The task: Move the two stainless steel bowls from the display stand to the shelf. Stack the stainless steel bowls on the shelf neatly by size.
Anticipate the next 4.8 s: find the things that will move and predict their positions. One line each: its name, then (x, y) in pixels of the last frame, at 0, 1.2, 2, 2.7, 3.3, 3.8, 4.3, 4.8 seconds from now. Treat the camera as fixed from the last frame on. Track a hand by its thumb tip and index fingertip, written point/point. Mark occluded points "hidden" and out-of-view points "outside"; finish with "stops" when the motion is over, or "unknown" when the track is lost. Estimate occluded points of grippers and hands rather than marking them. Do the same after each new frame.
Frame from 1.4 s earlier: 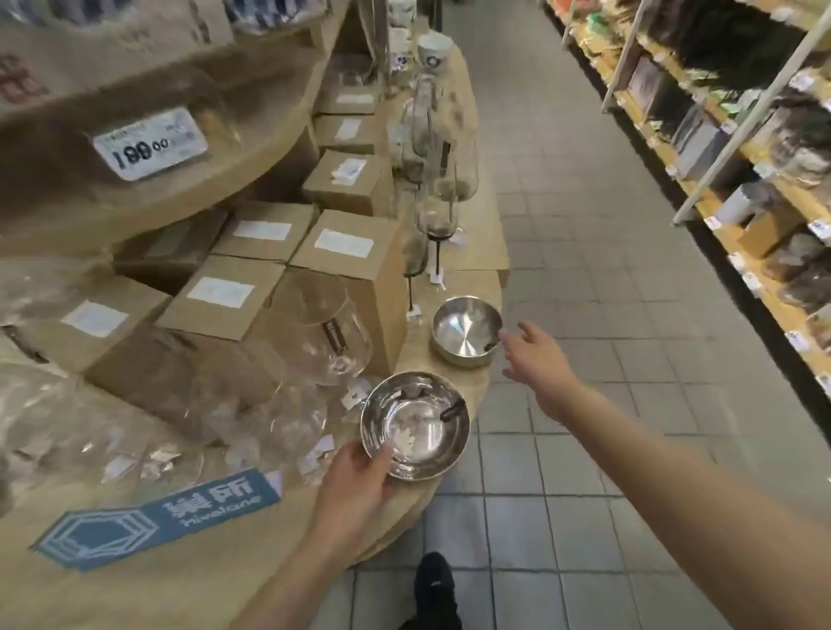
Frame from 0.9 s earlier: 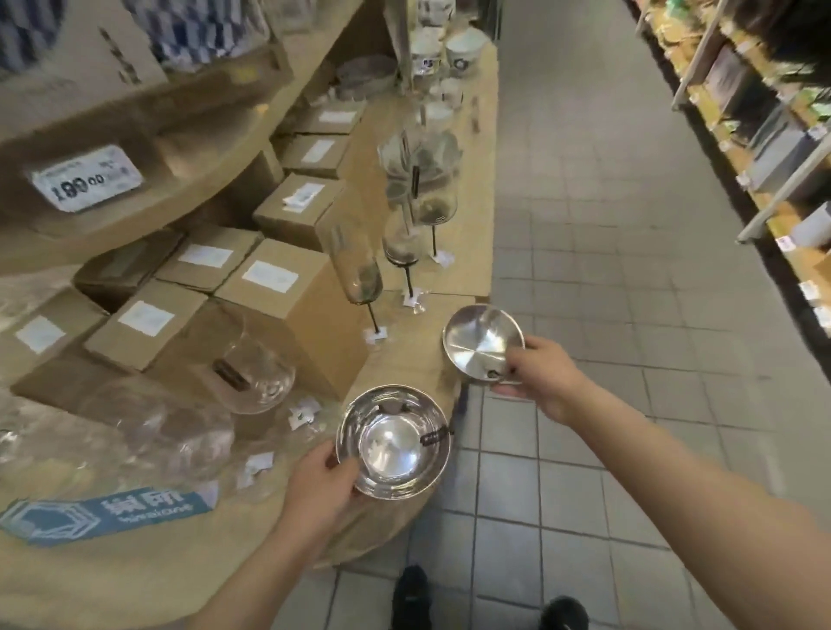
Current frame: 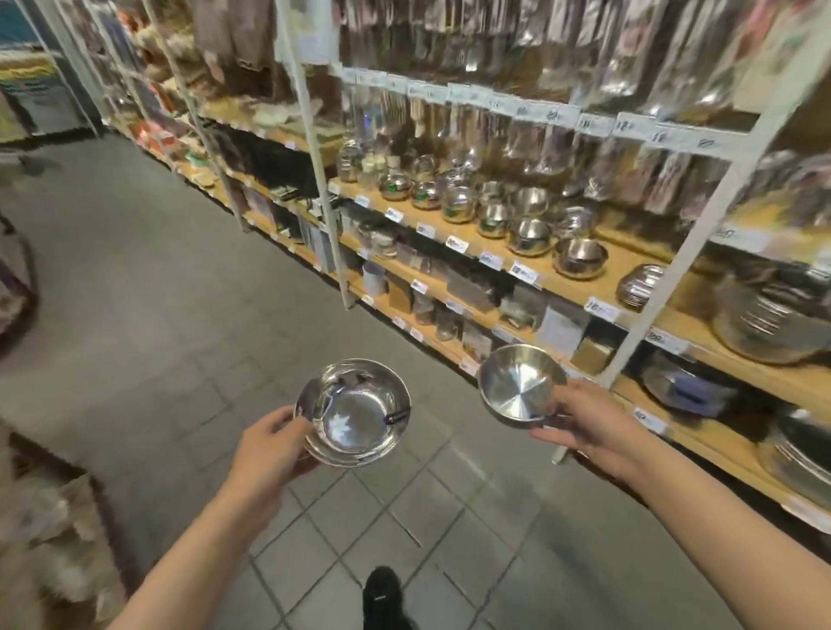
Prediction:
wide-rimmed polished steel bowl: (353, 412) (445, 194) (445, 171) (454, 180) (458, 188) stops
small brushed steel bowl: (522, 383) (527, 208) (504, 195) (497, 205) stops
left hand: (316, 427)/(327, 423) (429, 182)/(436, 188) (435, 165)/(437, 167) (448, 171)/(450, 174) (453, 183)/(449, 183) (473, 163)/(477, 162) (508, 189)/(513, 189) (499, 219)/(500, 219)
right hand: (537, 399)/(529, 388) (535, 219)/(534, 220) (510, 197)/(509, 205) (503, 210)/(506, 212) (514, 211)/(514, 213) (540, 221)/(534, 219) (591, 240)/(605, 246) (589, 253)/(595, 257)

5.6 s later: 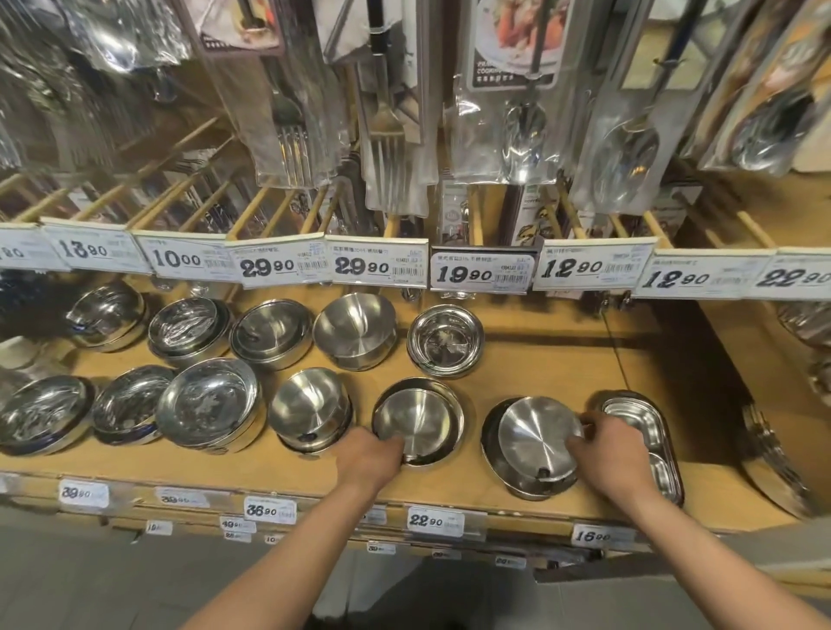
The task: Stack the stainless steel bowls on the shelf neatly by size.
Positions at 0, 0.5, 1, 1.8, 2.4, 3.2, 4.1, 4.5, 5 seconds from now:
small brushed steel bowl: (414, 421) (402, 419) (301, 480) (193, 418) (290, 378) stops
small brushed steel bowl: (540, 438) (522, 402) (411, 425) (301, 391) (298, 409) stops
deep polished steel bowl: (448, 405) (448, 405) (448, 405) (448, 405) (448, 405) (431, 433) (525, 405) (453, 383) (437, 403)
left hand: (403, 434)/(396, 459) (376, 427)/(378, 438) (259, 507)/(275, 497) (155, 447)/(160, 436) (258, 386)/(265, 384) (235, 355)/(226, 366) (485, 411)/(480, 413) (420, 410)/(425, 411) (398, 429)/(405, 431)
right hand: (571, 436)/(574, 425) (553, 414)/(550, 405) (438, 433)/(440, 421) (321, 394)/(336, 386) (437, 446)/(469, 459) (447, 456)/(449, 471) (581, 397)/(586, 421) (598, 452)/(596, 448) (541, 491)/(544, 478)

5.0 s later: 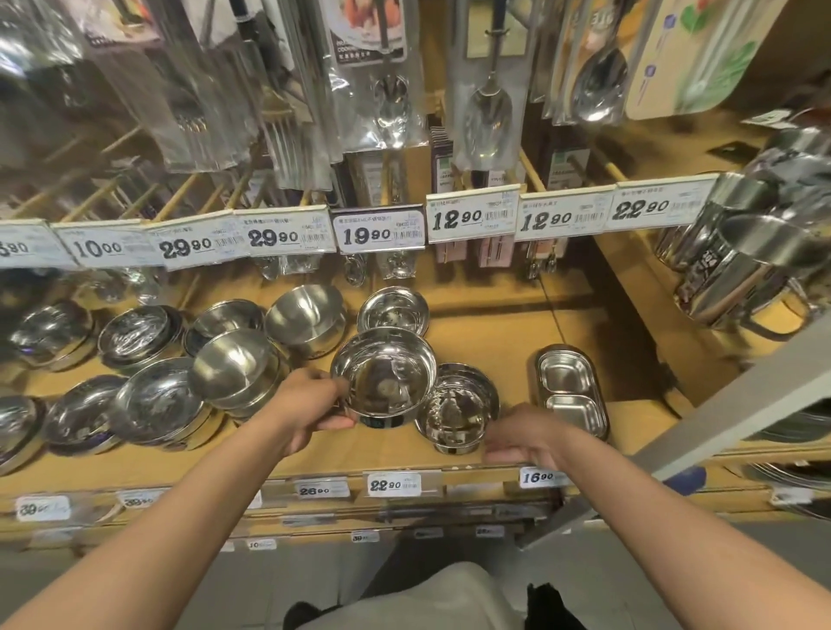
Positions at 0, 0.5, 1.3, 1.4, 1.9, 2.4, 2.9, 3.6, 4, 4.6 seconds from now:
deep polished steel bowl: (384, 374) (338, 392) (343, 382) (344, 382) (342, 381) (375, 386) (432, 380) (436, 392) stops
polished steel bowl: (458, 407) (438, 406) (453, 408) (450, 410) (439, 406) (443, 413) (439, 439) stops
left hand: (344, 398)/(350, 398) (301, 421)/(305, 411) (308, 407)/(317, 408) (308, 406)/(318, 408) (305, 405)/(315, 408) (346, 415)/(357, 416) (399, 383)/(394, 388) (407, 399)/(402, 401) stops
right hand: (482, 439)/(489, 430) (459, 424)/(464, 403) (476, 421)/(480, 426) (478, 409)/(487, 418) (464, 401)/(475, 408) (465, 412)/(471, 423) (463, 388)/(475, 373) (473, 396)/(481, 384) (474, 395)/(477, 385) (473, 391)/(470, 383)

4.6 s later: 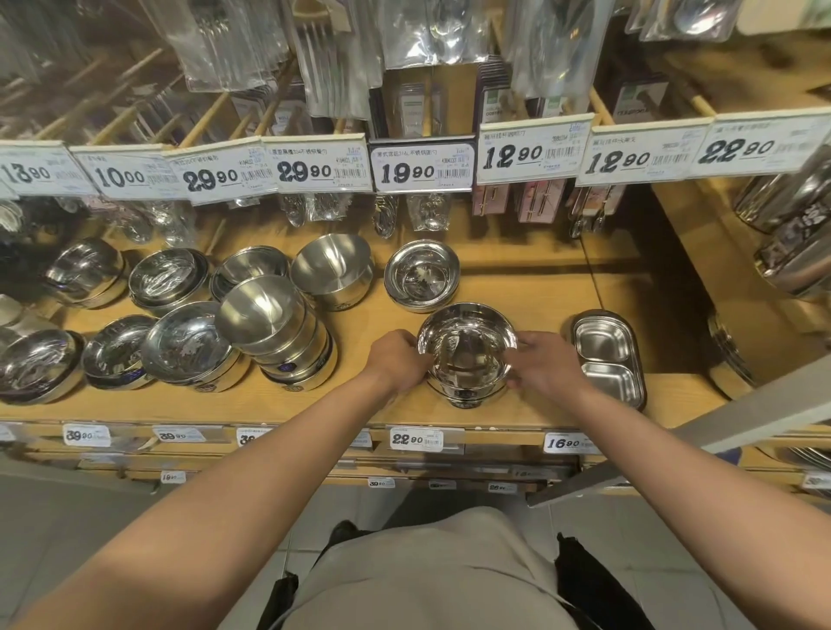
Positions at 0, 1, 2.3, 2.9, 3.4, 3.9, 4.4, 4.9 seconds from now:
small brushed steel bowl: (261, 313) (261, 313) (261, 313) (257, 305) (353, 333) (370, 376) (353, 388) (353, 388)
small brushed steel bowl: (279, 342) (279, 342) (279, 342) (279, 342) (270, 321) (268, 318) (291, 306) (355, 341)
deep polished steel bowl: (466, 349) (502, 355) (483, 351) stops
polished steel bowl: (466, 399) (500, 402) hidden hidden hidden hidden hidden hidden
left hand: (436, 360)/(427, 355) (460, 349)/(469, 354) (283, 386)/(292, 378) (231, 324)/(228, 322) (235, 301)/(232, 313) (241, 328)/(237, 327) (271, 316)/(273, 310) (251, 319)/(252, 313)
right hand: (504, 352)/(500, 344) (538, 353)/(542, 345) (415, 267)/(426, 268) (290, 308)/(280, 305) (387, 333)/(379, 325) (404, 384)/(410, 372) (355, 284)/(352, 295) (390, 351)/(391, 355)

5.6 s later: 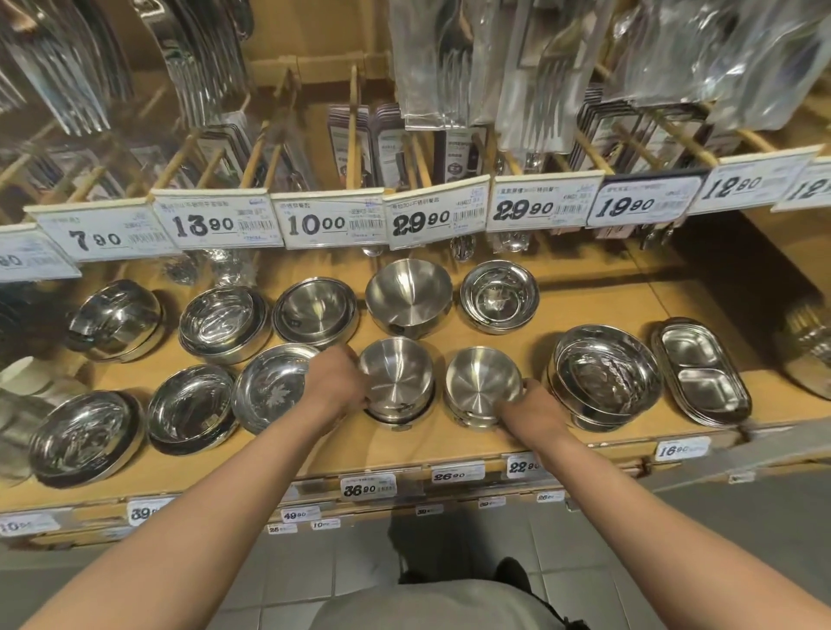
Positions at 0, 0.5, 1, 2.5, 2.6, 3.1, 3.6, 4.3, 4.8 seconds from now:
small brushed steel bowl: (395, 375) (413, 352) (490, 374) (496, 378) (496, 378) (495, 379) (478, 377) (485, 396) (485, 396)
small brushed steel bowl: (483, 382) (482, 412) stops
small brushed steel bowl: (397, 414) (397, 414) (397, 414) (397, 414) (397, 414) (397, 414) (395, 386) (398, 387) (449, 320)
left hand: (363, 383)/(361, 371) (379, 355)/(376, 346) (452, 378)/(453, 363) (449, 369)/(456, 390) (449, 370)/(457, 390) (452, 370)/(455, 383) (375, 402)/(380, 426) (373, 375)/(353, 368) (427, 345)/(416, 333)
right hand: (498, 403)/(509, 395) (512, 363)/(528, 361) (518, 373)/(516, 371) (524, 381)/(531, 399) (524, 381)/(533, 401) (516, 378)/(528, 398) (505, 380)/(503, 386) (527, 376)/(518, 376) (502, 320)/(489, 334)

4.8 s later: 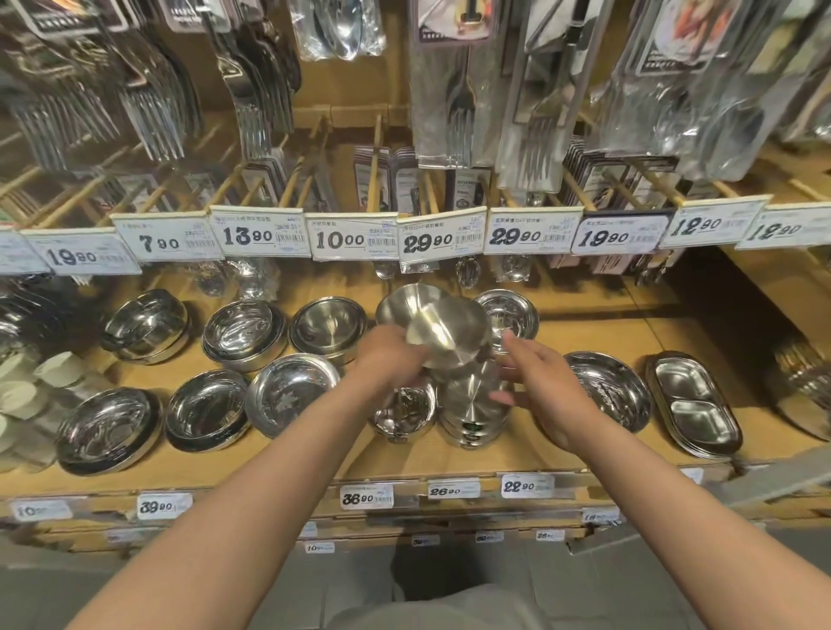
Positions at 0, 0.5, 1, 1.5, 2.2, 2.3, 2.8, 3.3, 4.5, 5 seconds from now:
wide-rimmed polished steel bowl: (291, 394) (291, 394) (291, 394) (291, 394) (291, 394) (291, 394) (291, 394) (291, 394) (255, 384) (176, 392)
small brushed steel bowl: (449, 333) (474, 371) (475, 373) (478, 374) (482, 376) stops
left hand: (429, 357)/(420, 346) (438, 371)/(435, 357) (448, 349)/(455, 354) (444, 359)/(442, 369) (449, 362)/(446, 373) (448, 364)/(446, 375) (417, 367)/(417, 378) (233, 420)/(235, 428) (207, 378)/(215, 385) (121, 403)/(136, 404)
right hand: (498, 337)/(486, 350) (500, 371)/(505, 374) (502, 383)/(507, 375) (504, 384)/(512, 377) (507, 378)/(505, 381) (508, 377)/(506, 380) (522, 357)/(529, 355) (386, 395)/(380, 386) (313, 404)/(314, 416) (305, 417)/(310, 418)

